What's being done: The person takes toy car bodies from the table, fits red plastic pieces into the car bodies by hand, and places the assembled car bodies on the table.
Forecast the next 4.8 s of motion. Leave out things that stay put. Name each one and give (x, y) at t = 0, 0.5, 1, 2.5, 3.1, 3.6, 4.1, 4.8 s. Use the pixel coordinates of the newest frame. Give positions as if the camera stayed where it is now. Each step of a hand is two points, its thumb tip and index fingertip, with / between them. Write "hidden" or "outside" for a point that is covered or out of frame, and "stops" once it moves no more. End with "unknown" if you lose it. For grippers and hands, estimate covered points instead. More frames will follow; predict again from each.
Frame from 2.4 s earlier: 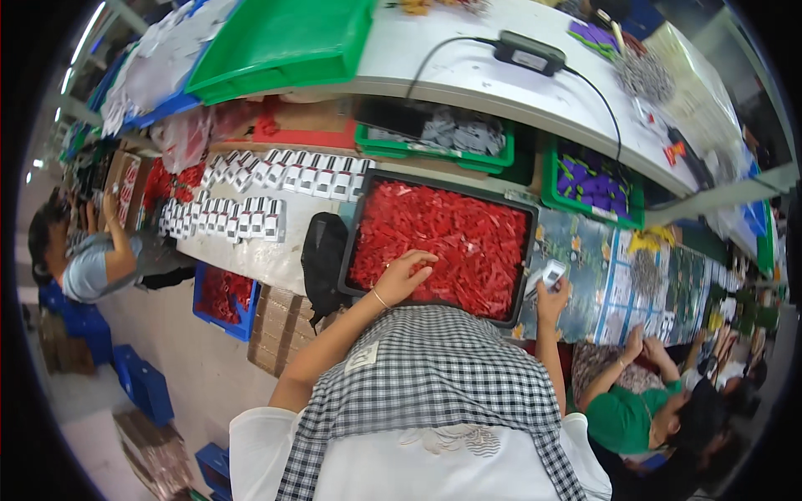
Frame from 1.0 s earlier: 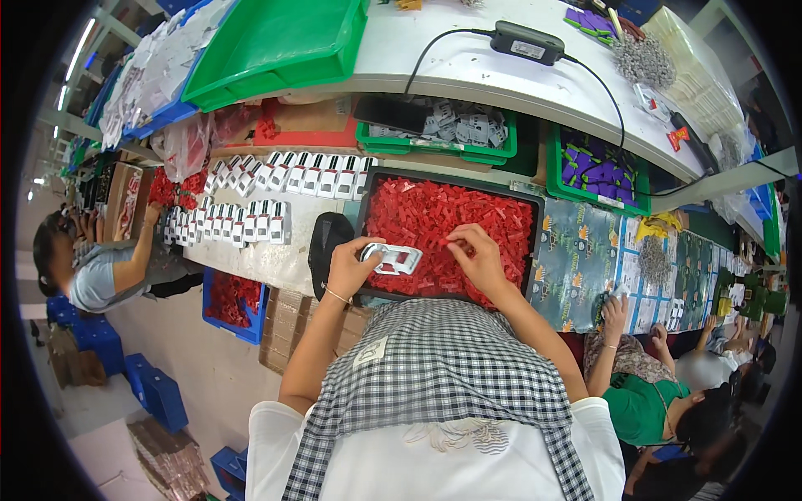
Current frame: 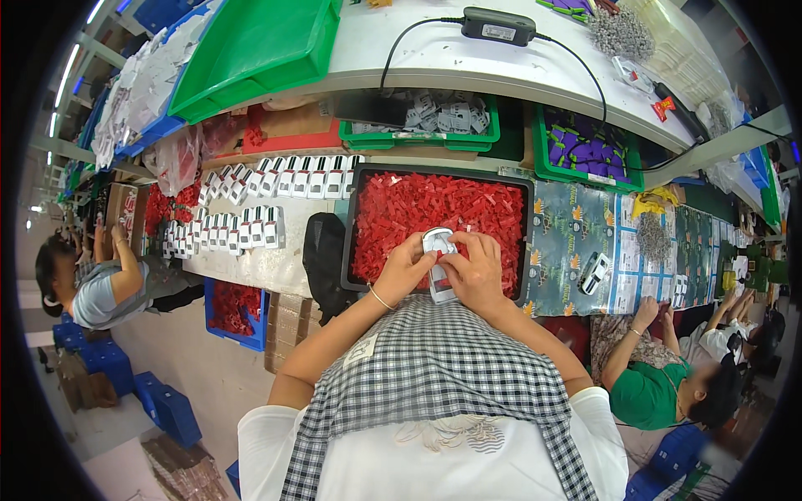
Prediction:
white toy car body: (440, 263) (444, 268) (442, 270) (291, 217) (291, 226) (283, 229) stops
white toy car body: (594, 273) (594, 273) (594, 273) (594, 273) (594, 273) (597, 278) (580, 240) (418, 261)
left hand: (436, 255)/(440, 237) (441, 261)/(442, 247) (440, 264)/(439, 251) (302, 223)/(286, 217) (298, 238)/(284, 224) (209, 198)/(207, 187) (458, 247)/(477, 236) (404, 254)/(411, 256)
right hand: (449, 265)/(449, 258) (453, 261)/(459, 235) (445, 264)/(448, 243) (416, 233)/(415, 221) (484, 246)/(483, 242) (576, 291)/(594, 294) (563, 264)/(559, 260) (478, 221)/(484, 211)

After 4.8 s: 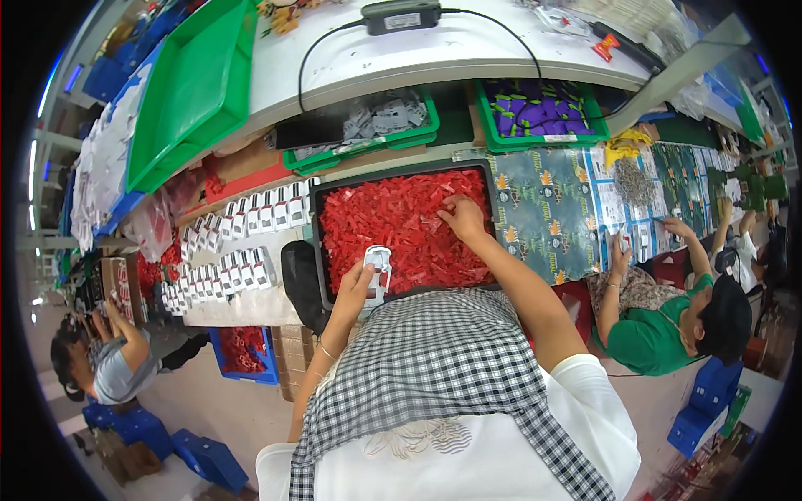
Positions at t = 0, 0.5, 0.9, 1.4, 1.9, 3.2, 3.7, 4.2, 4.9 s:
white toy car body: (376, 273) (378, 264) (391, 268) (388, 273) (390, 274) (390, 276) (389, 272) (392, 274) (383, 275)
small red plastic piece: (442, 210) (421, 220) (399, 262) (395, 273) (394, 266) (402, 262) hidden hidden hidden
left hand: (372, 266)/(381, 265) (371, 248)/(386, 249) (384, 249)/(399, 250) (380, 252)/(396, 254) (378, 252)/(394, 251) (398, 259)/(405, 257) (398, 261)/(403, 259) (402, 261)/(406, 259) (394, 263)/(399, 259)
right hand: (443, 212)/(448, 201) (432, 226)/(426, 218) (405, 262)/(399, 256) (407, 282)/(401, 275) (400, 274)/(401, 269) (411, 254)/(411, 233) (400, 255)/(401, 235) (404, 258)/(406, 237) (399, 257)/(396, 237)

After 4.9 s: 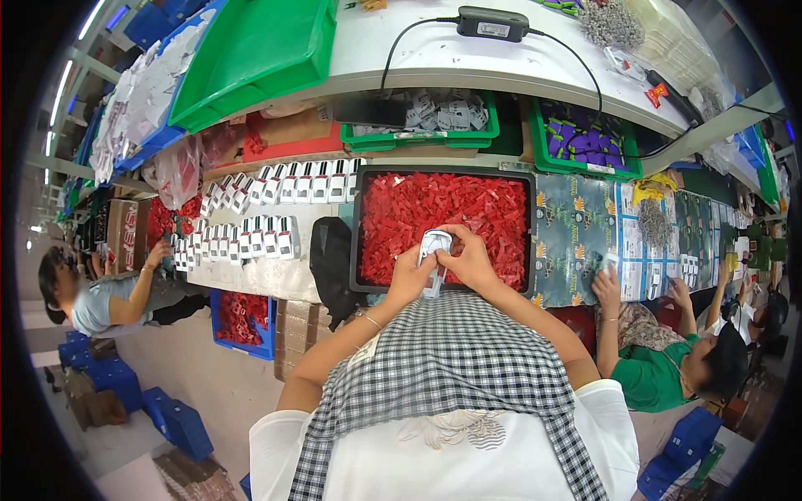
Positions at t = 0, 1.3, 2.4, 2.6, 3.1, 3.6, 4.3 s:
white toy car body: (434, 261) (433, 266) (438, 263) (435, 256) (308, 225) (302, 231) (281, 232)
left hand: (433, 254)/(438, 252) (432, 254)/(438, 254) (436, 256)/(441, 251) (439, 252)/(443, 247) (323, 233)/(304, 219) (316, 235)/(309, 219) (323, 242)/(315, 232)
right hand: (440, 250)/(440, 230) (436, 268)/(437, 228) (440, 253)/(440, 235) (443, 248)/(443, 229) (455, 251)/(448, 240) (452, 250)/(447, 242) unknown

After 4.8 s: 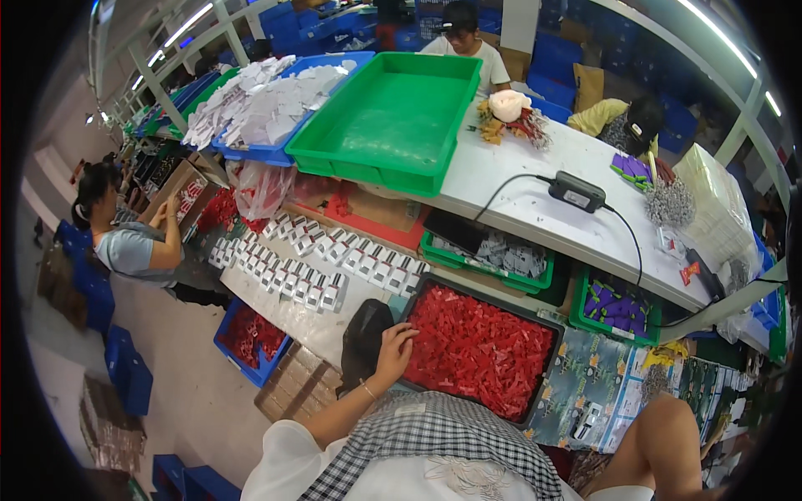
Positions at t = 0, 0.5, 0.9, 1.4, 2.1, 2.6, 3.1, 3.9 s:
white toy car body: (585, 421) (585, 421) (555, 392) (464, 394) (393, 349) (415, 357) (448, 341) (456, 360)
small red plastic piece: hidden hidden hidden hidden hidden (480, 359) (496, 337) (480, 359)
left hand: (408, 343)/(414, 333) (429, 353)/(438, 349) (466, 359)/(477, 354) (466, 385)/(486, 367) (401, 349)/(406, 348) (423, 349)/(428, 348) (464, 336)/(468, 335) (461, 348)/(468, 351)

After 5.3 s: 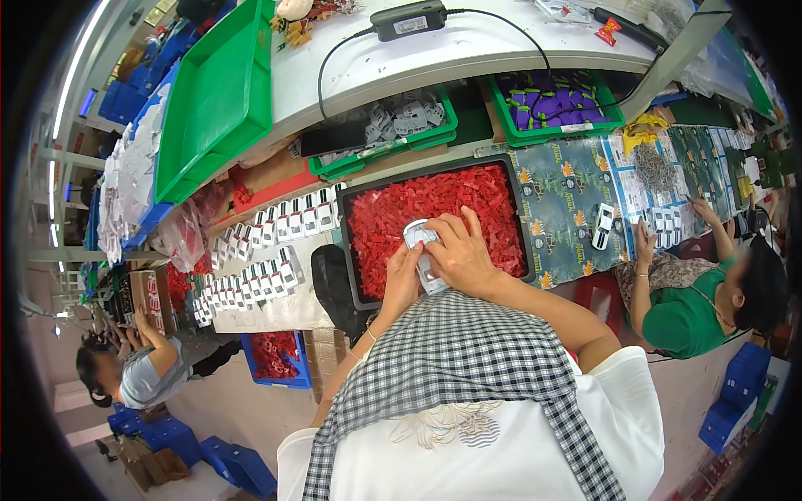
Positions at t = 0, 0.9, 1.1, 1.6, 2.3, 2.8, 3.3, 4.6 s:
white toy car body: (426, 256) (432, 263) (432, 265) (430, 263) (306, 256) (299, 255) (314, 253) (324, 261)
left hand: (416, 244)/(427, 237) (427, 251)/(435, 246) (429, 253)/(436, 247) (428, 257)/(432, 249) (318, 259)/(299, 253) (311, 264)/(290, 250) (323, 259)/(308, 252) (299, 262)/(282, 254)
right hand: (434, 257)/(433, 246) (439, 257)/(437, 240) (441, 253)/(438, 225) (433, 252)/(428, 232) (445, 248)/(442, 238) (441, 244)/(439, 237) (437, 239)/(434, 232) (444, 255)/(441, 247)

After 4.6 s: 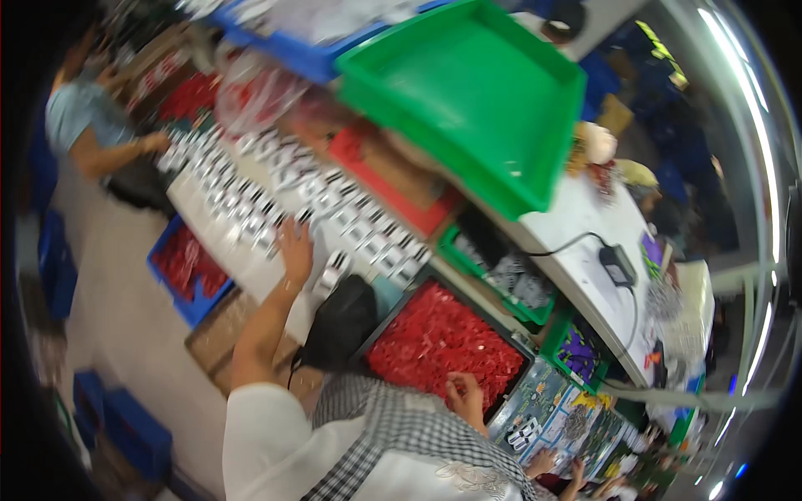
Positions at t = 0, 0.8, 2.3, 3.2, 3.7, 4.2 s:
white toy car body: (519, 432) (521, 421) (436, 366) (467, 408) (476, 385) (482, 398)
left hand: (309, 248)/(307, 226) (352, 290)/(354, 275) (430, 339)/(421, 341) unknown
right hand: (447, 384)/(450, 376) (508, 411)/(521, 423) (444, 373)/(448, 368) (446, 386)/(456, 378) (442, 376)/(449, 366) (458, 382)/(462, 375)

